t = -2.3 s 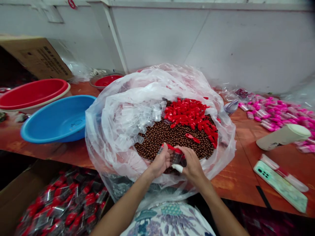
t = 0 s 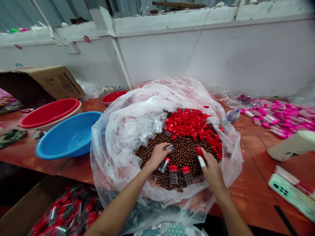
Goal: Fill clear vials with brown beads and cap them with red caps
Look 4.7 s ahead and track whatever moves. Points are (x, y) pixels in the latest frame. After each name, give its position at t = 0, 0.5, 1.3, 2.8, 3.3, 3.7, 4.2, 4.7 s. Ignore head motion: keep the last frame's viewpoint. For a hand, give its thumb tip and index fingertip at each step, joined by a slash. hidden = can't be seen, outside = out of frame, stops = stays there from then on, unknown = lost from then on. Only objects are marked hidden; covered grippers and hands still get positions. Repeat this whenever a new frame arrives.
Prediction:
clear vial: (169, 148) (179, 145) (179, 153) (178, 163) (179, 164) (179, 165) (178, 166) (178, 170)
red cap: (199, 151) (207, 158) (198, 152) (186, 155) (191, 152) (188, 155) (182, 160) (181, 162)
left hand: (170, 150)/(172, 144) (182, 148)/(180, 143) (179, 156)/(180, 148) (178, 168)/(179, 157) (178, 169)/(179, 158) (179, 170)/(181, 160) (179, 170)/(180, 161) (179, 173)/(182, 163)
right hand: (201, 158)/(200, 148) (203, 161)/(205, 154) (198, 158)/(199, 148) (189, 161)/(185, 152) (193, 156)/(190, 149) (191, 157)/(188, 152) (190, 168)/(183, 157) (180, 180)/(181, 162)

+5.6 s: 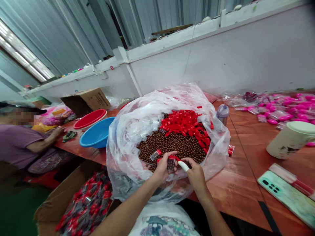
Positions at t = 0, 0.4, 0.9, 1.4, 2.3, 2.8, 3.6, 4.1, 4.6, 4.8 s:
bead-filled vial with red cap: (157, 167) (157, 167) (157, 167) (157, 167) (155, 157) (110, 158) hidden hidden hidden hidden
bead-filled vial with red cap: (156, 155) (156, 155) (156, 155) (156, 155) (158, 165) (119, 162) hidden hidden hidden hidden
bead-filled vial with red cap: hidden hidden hidden (168, 165) (162, 160) (117, 163) hidden hidden hidden hidden
clear vial: (171, 165) (165, 172) (155, 174) (145, 160) (153, 157) hidden hidden hidden hidden hidden
red cap: (173, 157) (167, 164) (157, 167) (146, 153) (154, 151) hidden hidden hidden hidden hidden
clear vial: hidden hidden hidden hidden hidden hidden (127, 151) (143, 152) (150, 149) (157, 150)
left hand: (170, 153)/(176, 152) (161, 158)/(172, 161) (155, 161)/(163, 162) (143, 150)/(151, 150) (149, 157)/(154, 152) (115, 161)/(117, 158) (118, 153)/(123, 145) (141, 154)/(143, 152) (149, 151)/(153, 147) (157, 151)/(160, 149)
right hand: (181, 164)/(180, 161) (164, 178)/(168, 159) (155, 180)/(155, 164) (169, 168)/(167, 162) (157, 161)/(165, 150) (114, 167)/(112, 150) (137, 156)/(134, 150) (148, 152)/(143, 147) (166, 131)/(164, 127) (185, 136)/(183, 133)

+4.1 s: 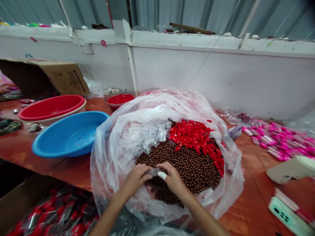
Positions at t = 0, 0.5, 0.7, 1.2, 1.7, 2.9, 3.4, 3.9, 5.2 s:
clear vial: (154, 172) (162, 168) (169, 169) (180, 162) (180, 163) (182, 169) (180, 172) (181, 174) (176, 179)
red cap: hidden hidden hidden hidden (199, 150) (187, 163) (185, 164) (185, 167) (180, 170)
left hand: (151, 176)/(152, 171) (162, 171)/(165, 165) (169, 169)/(172, 166) (183, 165)/(183, 160) (182, 167)/(181, 159) (182, 172)/(183, 164) (182, 174)/(184, 167) (181, 174)/(183, 167) (174, 165)/(181, 164)
right hand: (162, 173)/(156, 167) (185, 147)/(181, 140) (206, 155)/(203, 150) (209, 169)/(203, 162) (203, 156)/(199, 149) (192, 169)/(187, 160) (189, 174)/(185, 162) (192, 176)/(184, 164) (180, 185)/(181, 166)

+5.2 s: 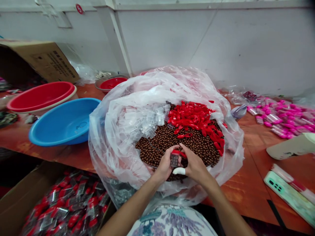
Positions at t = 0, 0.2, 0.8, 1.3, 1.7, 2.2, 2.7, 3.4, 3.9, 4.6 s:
clear vial: (174, 161) (174, 160) (178, 164) (175, 167) (176, 164) (170, 176) stops
red cap: (178, 153) (177, 152) (180, 155) (176, 160) (178, 156) (171, 168) stops
clear vial: hidden hidden hidden hidden hidden (157, 134) (171, 148) (179, 142) (178, 147) (178, 150)
red cap: hidden hidden hidden hidden hidden (184, 136) (184, 136) (184, 136) (187, 136) (187, 144)
left hand: (172, 148)/(179, 147) (171, 148)/(179, 147) (174, 147)/(185, 151) (175, 151)/(181, 149) (161, 142)/(164, 136) (158, 137)/(159, 132) (171, 147)/(173, 145) (180, 143)/(179, 138) (178, 150)/(179, 144) (177, 151)/(179, 146)
right hand: (178, 166)/(179, 149) (185, 156)/(184, 152) (177, 167)/(179, 149) (177, 168)/(176, 153) (176, 168)/(178, 152) (174, 176)/(176, 154) (189, 160)/(184, 155) (195, 141)/(188, 134) (190, 143)/(187, 137) (189, 150)/(187, 142)

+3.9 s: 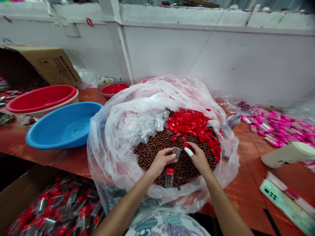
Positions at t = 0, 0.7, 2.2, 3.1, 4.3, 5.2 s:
clear vial: (176, 153) (176, 156) (173, 169) (169, 173) (170, 180) (170, 180)
red cap: (185, 142) (185, 150) (175, 160) (170, 164) (170, 171) (170, 171)
clear vial: hidden hidden hidden hidden (171, 150) (179, 156)
red cap: hidden hidden hidden hidden (193, 145) (181, 147)
left hand: (177, 155)/(178, 149) (176, 157)/(178, 152) (174, 153)/(181, 161) (165, 140)/(166, 137) (170, 150)/(171, 148) (179, 158)/(179, 154)
right hand: (188, 149)/(185, 143) (187, 155)/(185, 148) (177, 174)/(178, 157) (172, 182)/(172, 161) (193, 150)/(193, 144) (188, 153)/(185, 148)

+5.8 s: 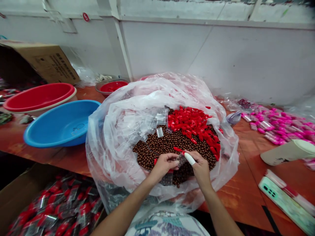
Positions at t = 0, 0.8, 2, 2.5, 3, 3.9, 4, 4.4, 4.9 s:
clear vial: (168, 179) (168, 179) hidden hidden hidden (160, 177) (159, 178) (161, 173) (165, 174)
red cap: hidden hidden hidden hidden hidden (160, 171) (159, 172) (162, 167) (166, 168)
clear vial: (180, 160) (178, 163) (176, 168) (174, 168) (176, 172) (169, 178) (169, 179) hidden hidden
red cap: (180, 151) (179, 153) (177, 159) (175, 160) (176, 164) (170, 170) (169, 171) hidden hidden
left hand: (182, 163)/(181, 157) (180, 164)/(179, 159) (177, 156)/(183, 160) (176, 157)/(181, 155) (175, 156)/(181, 158) (165, 180)/(166, 168) (163, 178)/(165, 167) (166, 175)/(163, 162) (170, 178)/(168, 164)
right hand: (188, 157)/(185, 151) (185, 164)/(183, 153) (179, 172)/(181, 154) (176, 172)/(176, 156) (176, 177)/(175, 160) (175, 183)/(174, 165) (172, 185)/(170, 166) (173, 178)/(163, 160) (171, 178)/(168, 168)

